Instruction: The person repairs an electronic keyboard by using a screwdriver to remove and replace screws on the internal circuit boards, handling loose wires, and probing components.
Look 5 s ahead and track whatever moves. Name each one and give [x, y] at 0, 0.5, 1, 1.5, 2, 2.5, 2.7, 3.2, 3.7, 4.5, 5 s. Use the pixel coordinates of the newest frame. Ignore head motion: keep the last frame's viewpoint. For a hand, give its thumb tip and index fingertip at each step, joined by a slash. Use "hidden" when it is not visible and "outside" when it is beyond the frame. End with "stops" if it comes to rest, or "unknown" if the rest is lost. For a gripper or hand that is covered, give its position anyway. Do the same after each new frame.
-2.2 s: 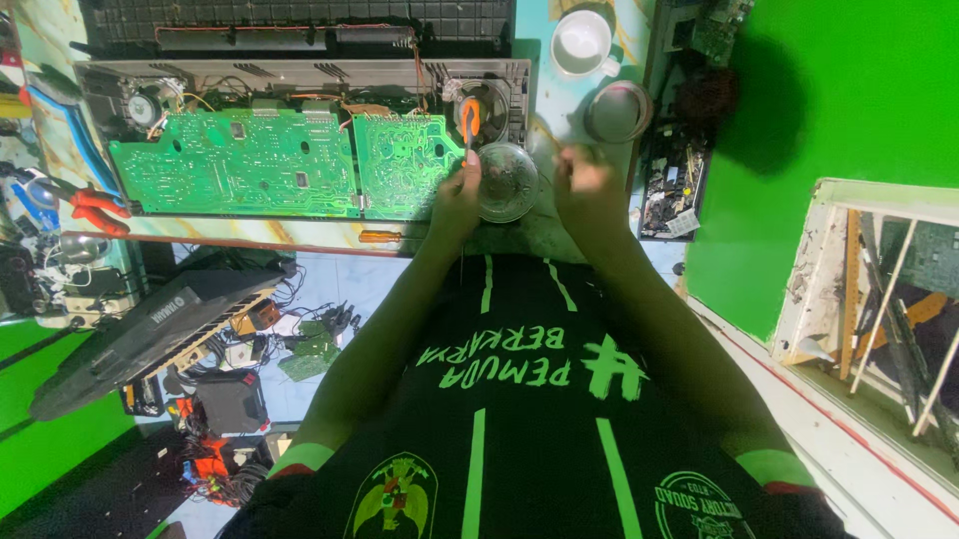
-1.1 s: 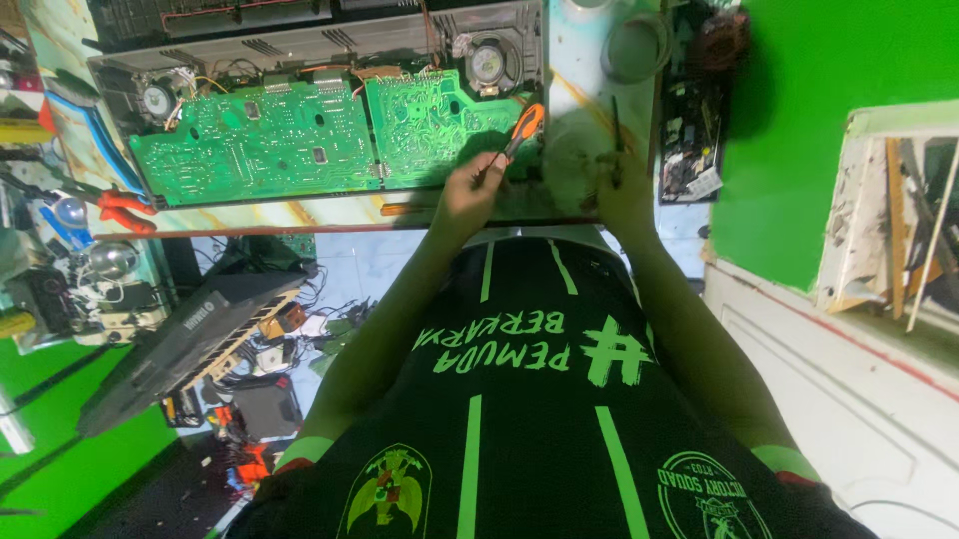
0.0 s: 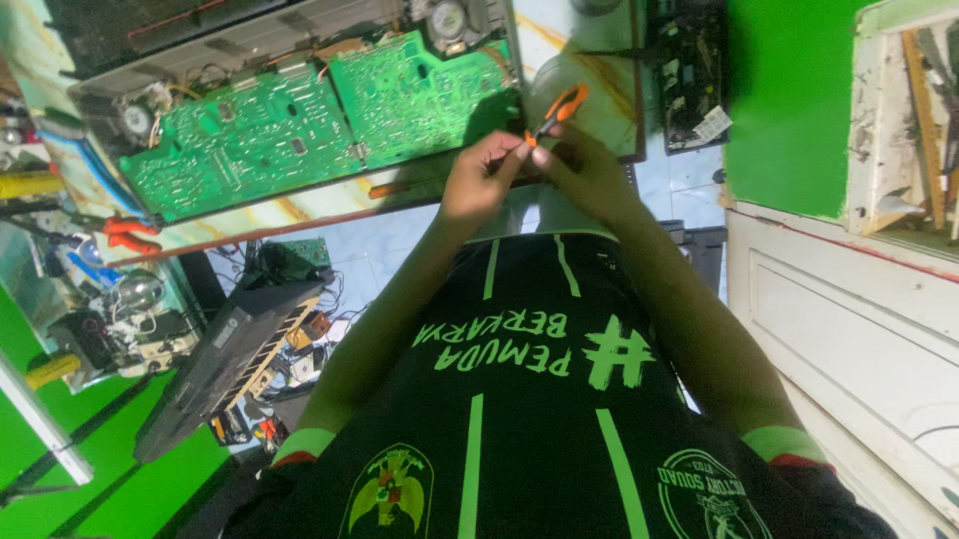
orange and black screwdriver: [539, 132] [560, 155] [610, 152] [606, 168] [607, 167] [609, 167] [613, 167] [615, 166] [642, 171] [477, 222] [382, 269]
left hand: [526, 152]/[530, 152] [535, 177]/[538, 176] [519, 174]/[534, 163] [498, 154]/[502, 141] [501, 153]/[500, 153] [503, 147]/[505, 138] [504, 155]/[503, 140] [515, 152]/[510, 142] [524, 149]/[522, 146] [359, 233]/[369, 224] [272, 311]/[289, 300]
right hand: [542, 154]/[543, 134] [555, 164]/[559, 152] [556, 160]/[550, 163] [573, 155]/[572, 155] [571, 158]/[569, 159] [575, 159]/[572, 158] [576, 157]/[574, 157] [585, 151]/[575, 151] [587, 147]/[588, 149] [399, 199]/[384, 194] [305, 277]/[293, 274]

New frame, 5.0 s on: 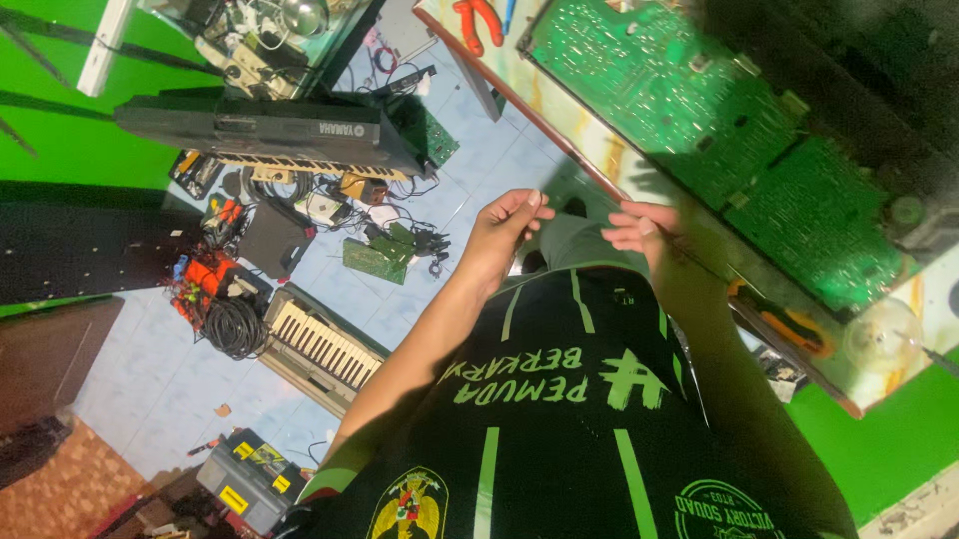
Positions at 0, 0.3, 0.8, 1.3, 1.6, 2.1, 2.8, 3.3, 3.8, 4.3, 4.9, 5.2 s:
orange and black screwdriver: [728, 286] [686, 238] [666, 238] [692, 305] [657, 336] [676, 346] [719, 339] [711, 337] [722, 359] stops
small metal screw: hidden hidden [522, 124] [591, 153] [613, 165] [641, 153] [666, 164] [669, 161] [706, 185] [714, 191] stops
left hand: [536, 199]/[547, 201] [489, 157]/[502, 152] [508, 125]/[522, 125] [587, 136]/[599, 143] [611, 154]/[620, 163] [635, 145]/[643, 160] [658, 155]/[669, 163] [660, 162]/[677, 159] [613, 111]/[629, 98] [639, 130]/[651, 85] [635, 125]/[652, 79] [636, 124]/[663, 66]
right hand: [644, 222]/[629, 207] [574, 183]/[577, 171] [565, 171]/[570, 167] [622, 206]/[632, 195] [612, 196]/[626, 187] [650, 193]/[662, 187] [675, 188]/[682, 183] [673, 191]/[681, 190] [705, 220]/[712, 221] [711, 228]/[719, 229] stops

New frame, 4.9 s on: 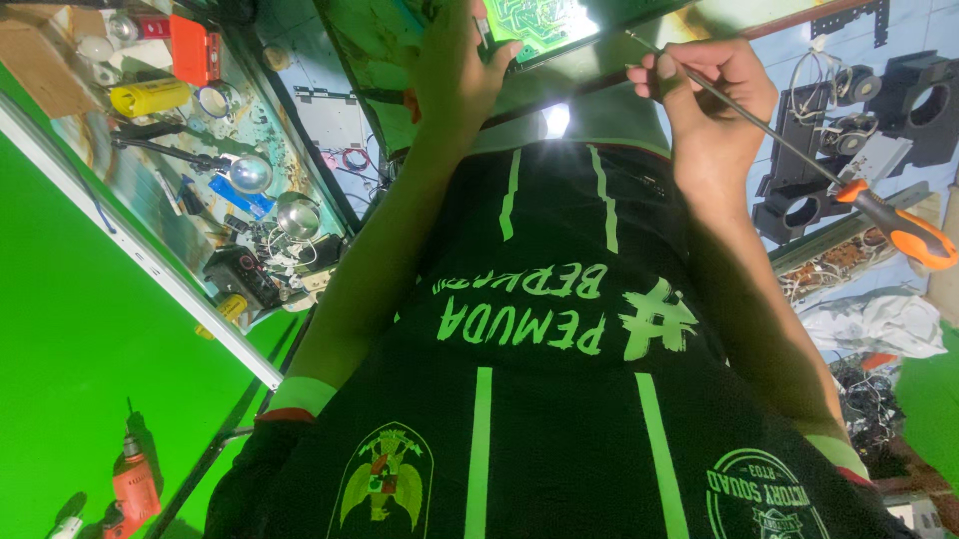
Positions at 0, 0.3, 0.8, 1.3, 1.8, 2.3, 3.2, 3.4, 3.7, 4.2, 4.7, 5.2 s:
orange and black screwdriver: [832, 180] [829, 176] [837, 175] [846, 164] [853, 151] [848, 151] [731, 119] [723, 124] [716, 126] [709, 123] [700, 124] [679, 124]
small metal screw: [628, 31] [628, 33] [633, 26] [624, 29] [620, 33] [615, 27] [569, 47] [569, 47] [569, 47] hidden hidden hidden
left hand: [516, 46]/[476, 10] [515, 46]/outside [543, 61]/outside [510, 60]/outside [496, 64]/[463, 19] [519, 46]/outside [553, 42]/outside [548, 41]/outside [553, 39]/[498, 1] [551, 42]/outside [557, 41]/outside [553, 45]/outside
right hand: [664, 59]/[674, 52] [664, 61]/[674, 54] [669, 56]/[677, 48] [664, 55]/[670, 43] [658, 55]/[664, 42] [656, 55]/[662, 45] [588, 62]/[591, 60] [586, 61]/[587, 59] [584, 60]/[586, 57] [586, 61]/[584, 54] [585, 63]/[582, 54] [579, 65]/[581, 58]

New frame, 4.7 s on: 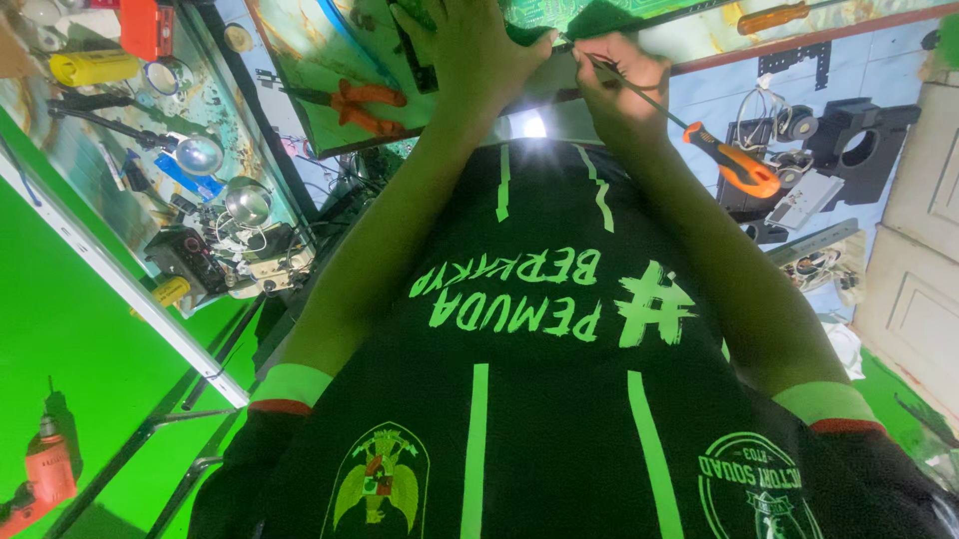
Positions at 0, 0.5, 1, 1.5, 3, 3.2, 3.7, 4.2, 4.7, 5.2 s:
orange and black screwdriver: [686, 127] [665, 127] [655, 138] [602, 175] [497, 65] [493, 55] [531, 12] outside outside outside
left hand: [550, 35]/outside [546, 39]/outside [556, 76]/outside [584, 165]/[600, 145] [529, 67]/[506, 23] [509, 67]/[506, 25] [524, 9]/outside outside outside outside
right hand: [581, 57]/[578, 48] [573, 59]/[576, 52] [576, 69]/[575, 77] [564, 117]/[557, 92] [490, 89]/[470, 40] [497, 77]/[467, 31] [530, 25]/outside outside outside outside

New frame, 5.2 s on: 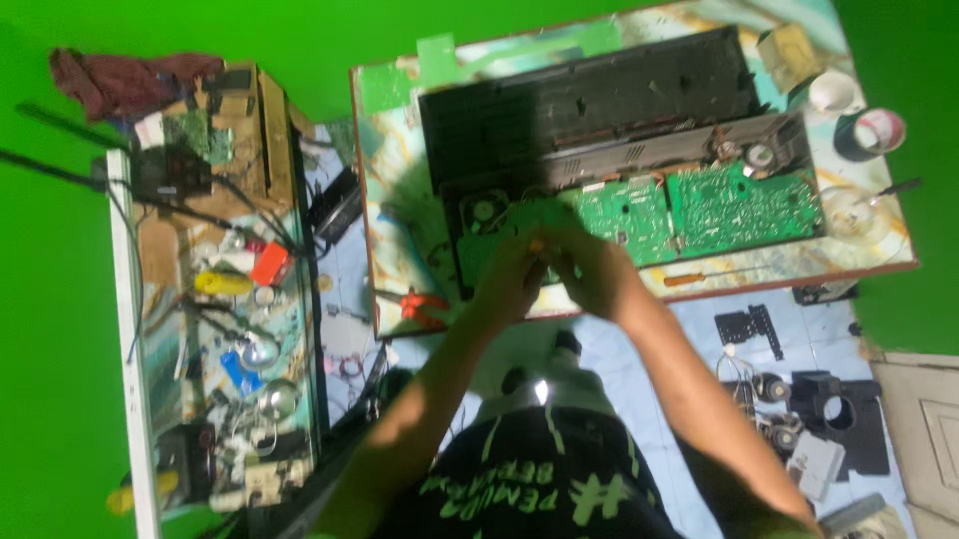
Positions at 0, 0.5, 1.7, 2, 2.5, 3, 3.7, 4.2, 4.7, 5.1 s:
orange and black screwdriver: [536, 247] [547, 262] [534, 271] [535, 262] [534, 277] [534, 270] [526, 255] [520, 258] [526, 265] [526, 271]
left hand: [547, 262]/[550, 240] [555, 273]/[556, 253] [531, 282]/[534, 266] [530, 279]/[530, 272] [534, 284]/[537, 275] [534, 279]/[540, 262] [523, 273]/[527, 244] [524, 271]/[521, 250] [519, 279]/[525, 263] [516, 281]/[523, 263]
right hand: [551, 253]/[541, 232] [550, 266]/[546, 246] [537, 275]/[526, 256] [538, 271]/[536, 253] [544, 277]/[526, 262] [540, 273]/[529, 257] [526, 265]/[526, 246] [518, 271]/[513, 245] [523, 273]/[518, 254] [529, 280]/[519, 251]

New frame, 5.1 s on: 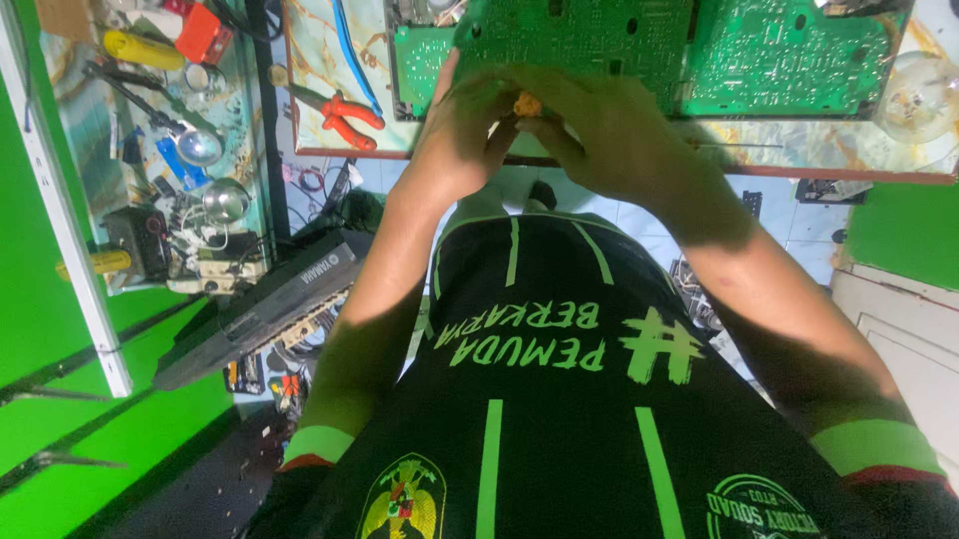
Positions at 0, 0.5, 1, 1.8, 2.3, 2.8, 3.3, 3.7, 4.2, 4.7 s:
orange and black screwdriver: [526, 106] [522, 93] [453, 79] [446, 26] [669, 119] [678, 158] [664, 180] [697, 181] [692, 179] [682, 195]
left hand: [513, 118]/[525, 92] [513, 119]/[525, 85] [482, 89]/[491, 60] [509, 61]/[534, 65] [644, 176]/[633, 175] [648, 205]/[635, 211] [656, 218]/[632, 222] [695, 219]/[672, 221] [689, 216]/[687, 208] [677, 216]/[683, 186]
right hand: [526, 122]/[517, 74] [510, 115]/[515, 81] [546, 131]/[549, 66] [620, 173]/[617, 160] [722, 278]/[725, 273] [762, 334]/[783, 322] [808, 314]/[820, 306] [831, 274]/[844, 267] [765, 225]/[774, 208] [711, 215]/[698, 201]

